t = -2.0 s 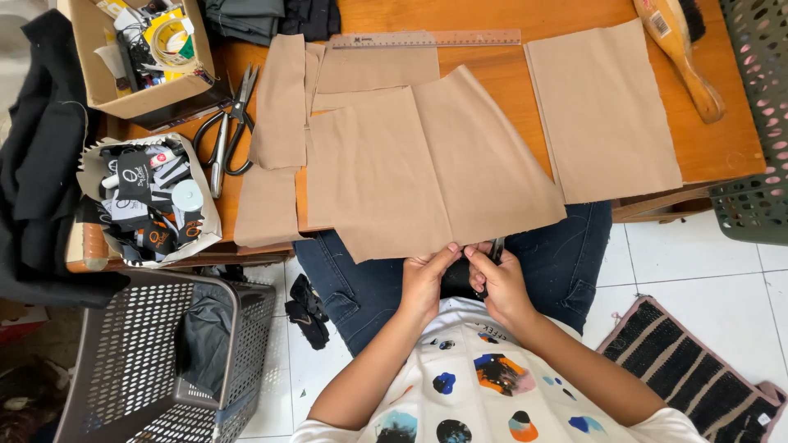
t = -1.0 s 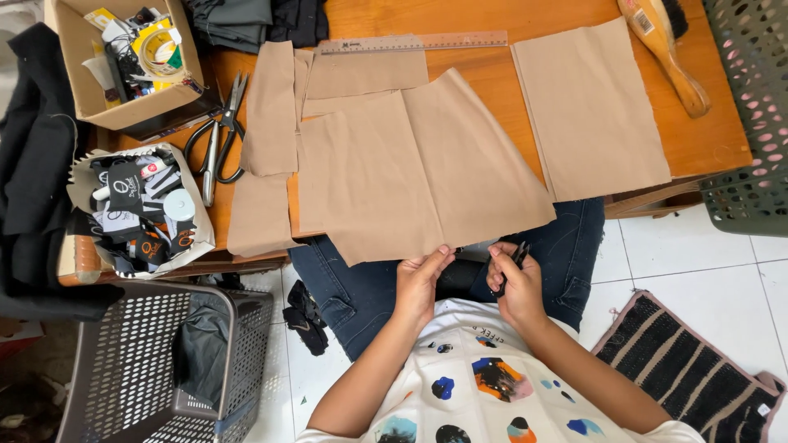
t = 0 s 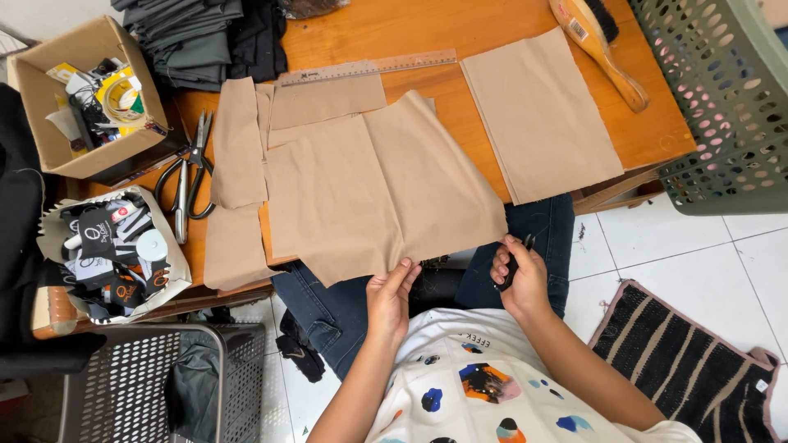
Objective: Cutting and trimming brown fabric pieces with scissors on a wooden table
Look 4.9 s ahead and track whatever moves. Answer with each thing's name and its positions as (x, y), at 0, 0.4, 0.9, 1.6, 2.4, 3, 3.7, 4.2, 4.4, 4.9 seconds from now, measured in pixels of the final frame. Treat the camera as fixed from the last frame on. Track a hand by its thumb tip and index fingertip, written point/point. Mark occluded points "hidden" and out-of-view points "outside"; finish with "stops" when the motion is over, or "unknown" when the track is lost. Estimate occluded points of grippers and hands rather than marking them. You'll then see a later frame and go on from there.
small black thread snips: (517, 260) (521, 260) (506, 265) (516, 269) (512, 264) (540, 258) (532, 281) (542, 278) (543, 277) (530, 275)
left hand: (410, 263)/(410, 261) (407, 262)/(407, 261) (407, 261)/(410, 261) (407, 263)/(409, 260) (406, 263)/(408, 260) (405, 265)/(407, 262) (509, 243)/(504, 235) (509, 240)/(506, 243) (506, 240)/(501, 245) (505, 238)/(495, 244)
right hand: (506, 237)/(501, 241) (503, 240)/(501, 239) (487, 250)/(483, 248) (492, 258)/(492, 255) (490, 253)/(489, 252) (526, 253)/(526, 250) (519, 272)/(512, 277) (531, 274)/(525, 277) (533, 269)/(522, 271) (506, 262)/(505, 261)

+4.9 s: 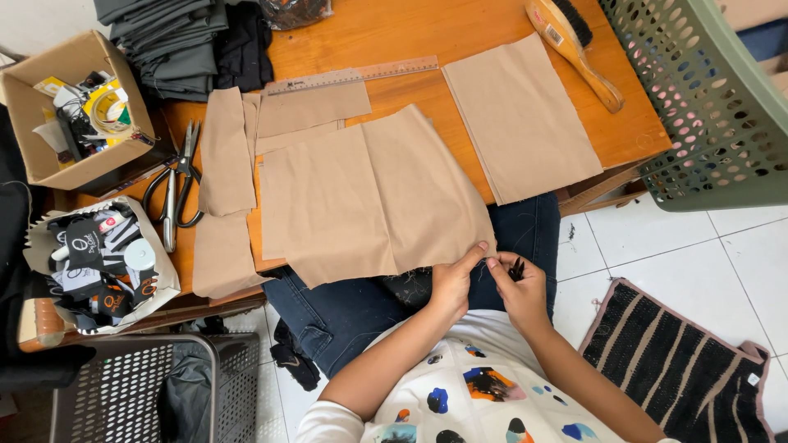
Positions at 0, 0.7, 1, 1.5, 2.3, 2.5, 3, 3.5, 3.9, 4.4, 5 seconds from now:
small black thread snips: (515, 272) (510, 266) (520, 268) (515, 279) (513, 279) (511, 288) (512, 264) (503, 274) (487, 271) (498, 277) (505, 290)
left hand: (489, 237)/(480, 243) (487, 241)/(478, 242) (486, 243)/(476, 242) (488, 243)/(479, 242) (487, 241)/(480, 245) (483, 234)/(474, 237) (481, 246)/(475, 251) (449, 246)/(451, 237) (457, 257)/(452, 247) (456, 253)/(449, 241) (485, 253)/(484, 248)
right hand: (491, 260)/(490, 259) (485, 259)/(487, 254) (492, 262)/(493, 261) (486, 273)/(489, 270) (483, 272)/(487, 276) (482, 275)/(486, 282) (487, 255)/(487, 254) (487, 259)/(482, 260) (461, 263)/(467, 266) (473, 276)/(475, 273) (481, 283)/(479, 284)

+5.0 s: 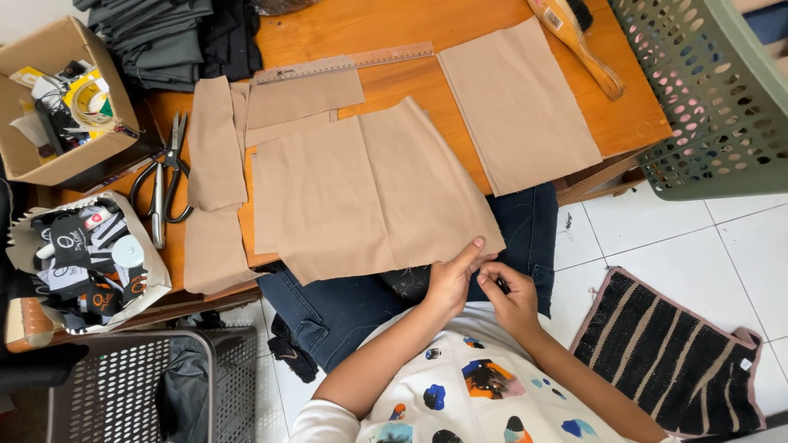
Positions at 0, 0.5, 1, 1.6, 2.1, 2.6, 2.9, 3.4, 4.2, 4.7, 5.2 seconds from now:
large creased brown fabric piece: (376, 194) (375, 195) (375, 197) (375, 193) (379, 195) (378, 194) (379, 193) (376, 194) (377, 195) (393, 189) (388, 190)
small black thread snips: (502, 284) (526, 291) (487, 322) (521, 254) (493, 272) (484, 270) (490, 277) (494, 295) (520, 240) (542, 230) (527, 235)
left hand: (482, 247)/(481, 241) (477, 238)/(474, 235) (491, 235)/(491, 236) (469, 237)/(465, 234) (449, 248)/(448, 239) (448, 249)/(444, 237) (459, 256)/(451, 241) (476, 243)/(467, 233) (483, 266)/(476, 257) (480, 296)/(473, 254) (432, 262)/(431, 265)
right hand: (478, 277)/(476, 279) (513, 285)/(509, 294) (476, 318)/(478, 324) (497, 245)/(492, 246) (471, 264)/(465, 265) (458, 264)/(457, 263) (466, 273)/(464, 270) (475, 295)/(472, 299) (496, 235)/(496, 238) (521, 222)/(517, 226) (509, 224)/(506, 229)

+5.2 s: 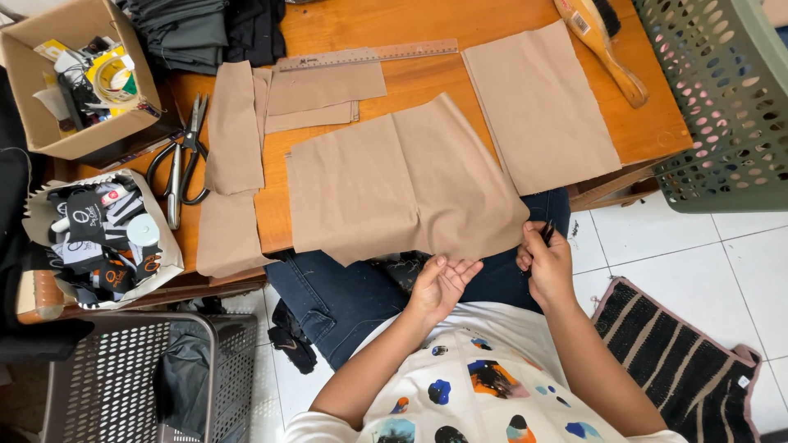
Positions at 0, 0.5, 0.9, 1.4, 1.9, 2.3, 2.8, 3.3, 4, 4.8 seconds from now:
large creased brown fabric piece: (406, 185) (411, 193) (424, 200) (411, 161) (346, 132) (356, 144) (350, 147) (341, 150) (346, 152) (352, 152)
small black thread snips: (544, 237) (569, 234) (569, 201) (576, 163) (504, 100) (484, 197) (470, 196) (471, 206) (473, 197) (469, 203)
left hand: (446, 259)/(444, 262) (461, 295)/(466, 284) (388, 128)/(375, 116) (368, 103)/(358, 105) (334, 110)/(314, 74) (357, 234)/(393, 202) (370, 243)/(364, 225) (431, 157)/(443, 134) (438, 156)/(464, 127) (470, 100)/(466, 108)
right hand: (527, 225)/(523, 230) (554, 218)/(552, 230) (563, 176)/(554, 192) (580, 134)/(560, 146) (486, 87)/(493, 85) (464, 188)/(464, 184) (460, 182)/(457, 166) (460, 196)/(457, 169) (460, 188)/(453, 172) (458, 196)/(450, 184)

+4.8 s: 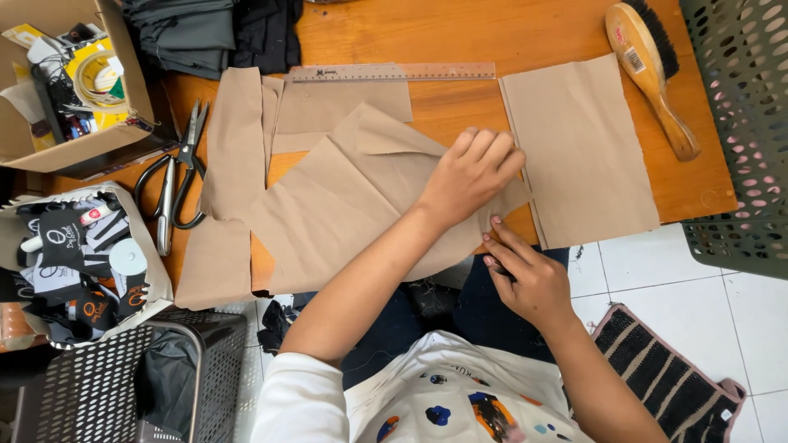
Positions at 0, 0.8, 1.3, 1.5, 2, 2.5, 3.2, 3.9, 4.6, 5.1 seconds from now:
small black thread snips: (499, 265) (514, 266) (502, 275) (503, 271) (500, 274) (497, 277) (500, 302) (489, 274) (499, 290) (550, 299)
left hand: (511, 152)/(504, 158) (481, 231)/(503, 200) (480, 236)/(505, 208) (479, 235)/(505, 209) (479, 236)/(505, 210) (478, 237)/(508, 213) (476, 243)/(518, 212) (486, 228)/(512, 201) (487, 229)/(513, 205) (485, 232)/(514, 209)
right hand: (486, 255)/(479, 241) (497, 256)/(496, 245) (491, 250)/(485, 249) (495, 248)/(488, 251) (511, 251)/(504, 251) (483, 257)/(482, 262) (486, 279)/(484, 294) (474, 260)/(471, 259) (497, 265)/(483, 280) (544, 275)/(532, 291)

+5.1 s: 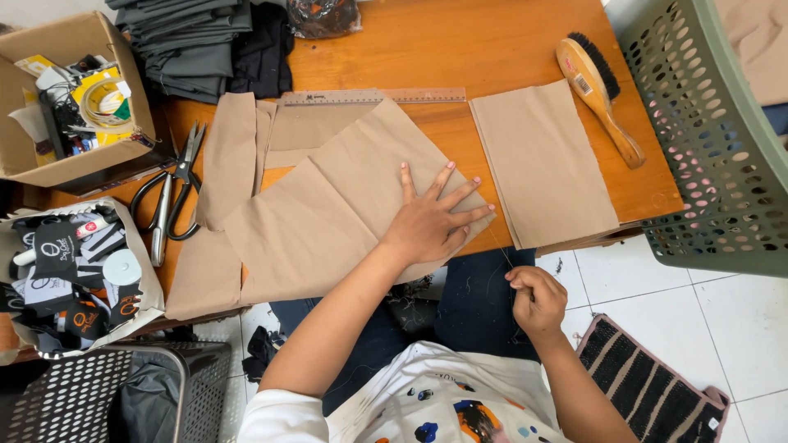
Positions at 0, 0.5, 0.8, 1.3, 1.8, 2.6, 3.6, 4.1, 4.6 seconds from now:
small black thread snips: (528, 293) (475, 288) (475, 287) (475, 284) (463, 276) (484, 309) (478, 297) (478, 289) (478, 282)
right hand: (521, 271)/(511, 286) (468, 268)/(464, 281) (428, 310)/(425, 321) (453, 272)/(452, 267) (451, 260)/(442, 261) (474, 286)/(469, 298) (474, 278)/(469, 286) (456, 306)/(445, 321) (453, 273)/(450, 271)

